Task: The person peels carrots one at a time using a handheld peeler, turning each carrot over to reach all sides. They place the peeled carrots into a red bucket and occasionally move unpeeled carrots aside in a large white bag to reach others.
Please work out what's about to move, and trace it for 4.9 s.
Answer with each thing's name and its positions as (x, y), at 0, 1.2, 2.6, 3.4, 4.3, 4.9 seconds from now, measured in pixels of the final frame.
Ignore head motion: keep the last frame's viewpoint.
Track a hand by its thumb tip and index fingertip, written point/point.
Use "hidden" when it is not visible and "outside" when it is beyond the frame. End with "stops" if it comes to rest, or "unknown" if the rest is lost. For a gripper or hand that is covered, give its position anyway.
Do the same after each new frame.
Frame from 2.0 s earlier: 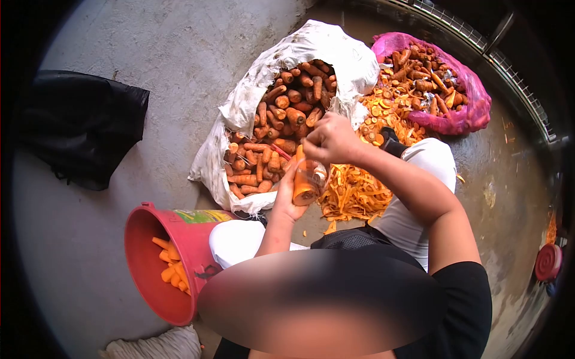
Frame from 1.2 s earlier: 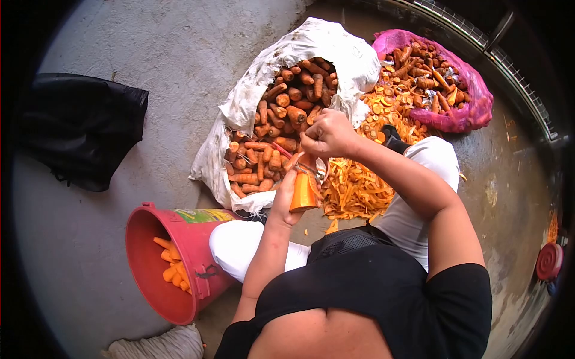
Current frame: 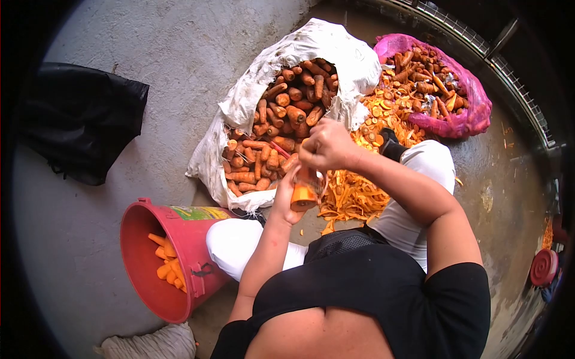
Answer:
handheld peeler: (309, 175) (312, 182) (311, 179) (321, 142) (318, 178) (323, 128)
right hand: (303, 152)/(316, 156) (307, 159)/(320, 162) (305, 155)/(318, 157) (319, 120)/(328, 125) (312, 153)/(326, 156) (324, 108)/(337, 120)

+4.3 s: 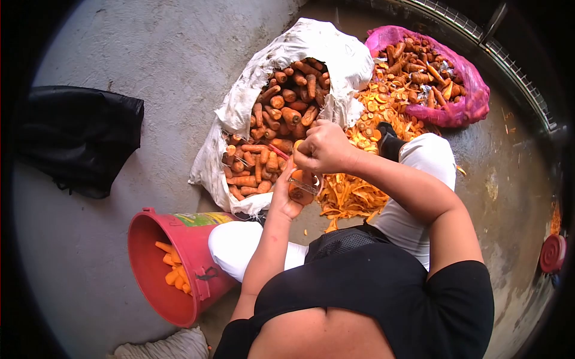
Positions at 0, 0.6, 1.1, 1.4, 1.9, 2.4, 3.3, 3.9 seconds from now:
handheld peeler: (307, 179) (311, 128) (300, 154) (304, 185) (301, 168) (318, 118) (305, 186) (316, 123)
left hand: (289, 164)/(303, 162) (292, 170)/(312, 171) (284, 164)/(302, 163) (287, 167)/(305, 168) (285, 168)/(305, 169) (284, 167)/(310, 164) stops
right hand: (300, 154)/(314, 157) (312, 109)/(325, 119) (296, 131)/(308, 138) (296, 164)/(306, 164) (297, 142)/(308, 148) (320, 97)/(330, 102) (297, 159)/(313, 162) (317, 104)/(327, 110)

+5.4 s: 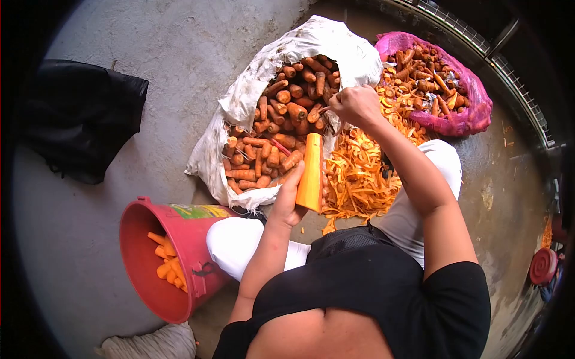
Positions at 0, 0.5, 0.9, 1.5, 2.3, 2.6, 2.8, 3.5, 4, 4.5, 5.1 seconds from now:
large carrot: (311, 174) (310, 174) (321, 179) (308, 169) (305, 167) (306, 166) (306, 166) (310, 172) (303, 169) (312, 178) (296, 170)
handheld peeler: (331, 118) (317, 184) (326, 130) (319, 169) (317, 180) (317, 181) (317, 183) (320, 155) (316, 178) (322, 131) (307, 176)
left hand: (298, 162)/(319, 164) (297, 161)/(314, 162) (309, 168)/(327, 176) (295, 155)/(312, 154) (296, 156)/(310, 151) (297, 156)/(313, 152) (295, 156)/(314, 153) (298, 161)/(315, 161) (292, 159)/(307, 156) (300, 168)/(318, 171) (286, 160)/(299, 157)
right hand: (333, 99)/(345, 107) (313, 160)/(326, 161) (324, 110)/(336, 119) (315, 141)/(326, 147) (314, 156)/(331, 160) (314, 155)/(332, 159) (312, 158)/(326, 162) (317, 130)/(325, 138) (314, 154)/(329, 159) (324, 109)/(336, 123) (303, 149)/(317, 156)

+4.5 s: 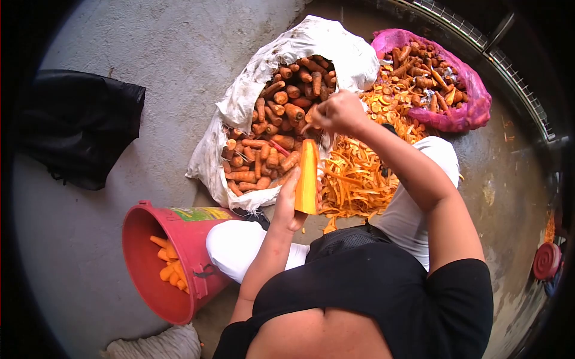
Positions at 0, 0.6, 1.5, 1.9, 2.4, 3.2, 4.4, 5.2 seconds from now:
large carrot: (308, 179) (292, 172) (305, 180) (297, 176) (307, 181) (307, 175) (311, 183) (304, 176)
handheld peeler: (317, 132) (302, 178) (318, 120) (306, 161) (313, 154) (309, 181) (312, 162) (318, 161)
left hand: (295, 169)/(314, 172) (282, 162)/(295, 158) (290, 169)/(314, 170) (283, 163)/(301, 159) (295, 168)/(312, 172) (292, 166)/(308, 165) (297, 170)/(314, 170) (289, 168)/(307, 166)
right hand: (318, 110)/(330, 123) (297, 151)/(311, 157) (316, 99)/(327, 110) (301, 136)/(311, 143) (307, 132)/(320, 139) (305, 158)/(320, 161) (307, 138)/(321, 143) (314, 137)/(322, 142)

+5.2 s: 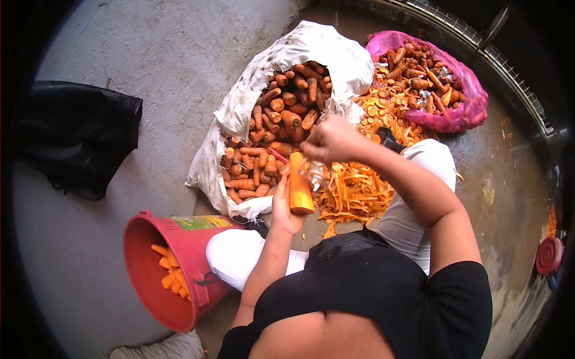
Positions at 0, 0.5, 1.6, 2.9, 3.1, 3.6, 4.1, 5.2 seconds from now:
large carrot: (300, 184) (306, 185) (296, 183) (290, 180) (283, 176) (258, 180) (244, 187) (244, 177)
handheld peeler: (314, 169) (308, 182) (307, 144) (345, 149) (353, 144) (364, 148) stops
red-handled knife: (277, 154) (277, 154) (277, 154) (277, 154) (277, 154) (277, 154) (277, 154) (282, 141)
left hand: (285, 177)/(303, 174) (289, 176)/(307, 172) (281, 175)/(302, 176) (276, 172)/(297, 168) (268, 168)/(294, 166) (252, 175)/(258, 172) (237, 184)/(244, 183) (252, 173)/(244, 172)
right hand: (308, 146)/(317, 150) (303, 158)/(318, 160) (303, 124)/(313, 133) (340, 153)/(357, 152) (346, 141)/(359, 148) (330, 155)/(334, 155) (306, 179)/(311, 179) (283, 154)/(289, 154)

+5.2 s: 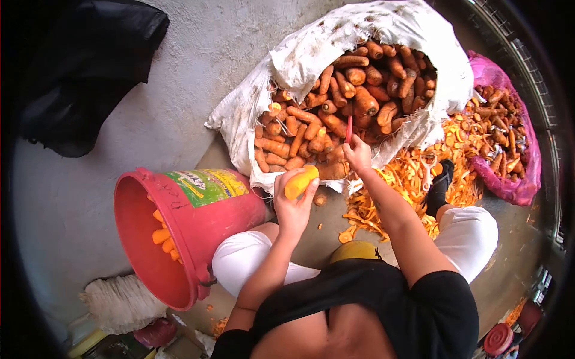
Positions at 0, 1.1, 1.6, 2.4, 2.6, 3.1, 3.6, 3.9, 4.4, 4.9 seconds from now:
large carrot: (301, 181) (413, 274) (396, 252) (382, 236) (379, 232) (376, 232) (381, 233) (379, 237) (380, 239) (380, 242)
red-handled knife: (349, 128) (460, 250) (475, 253) (433, 258) (424, 260) (417, 252) (414, 248) stops
left hand: (314, 181)/(303, 173) (404, 311)/(403, 260) (402, 273)/(401, 239) (383, 259)/(375, 232) (377, 259)/(369, 228) (376, 257)/(367, 228) (368, 251)/(364, 230) (366, 253)/(363, 237) (368, 259)/(372, 227) (378, 262)/(373, 231)
right hand: (345, 144)/(350, 145) (432, 289)/(436, 254) (466, 273)/(473, 235) (435, 268)/(420, 261) (427, 268)/(415, 265) (422, 260)/(409, 258) (419, 256)/(406, 255) (418, 261)/(406, 257) (417, 262)/(405, 255) (416, 259)/(407, 250)

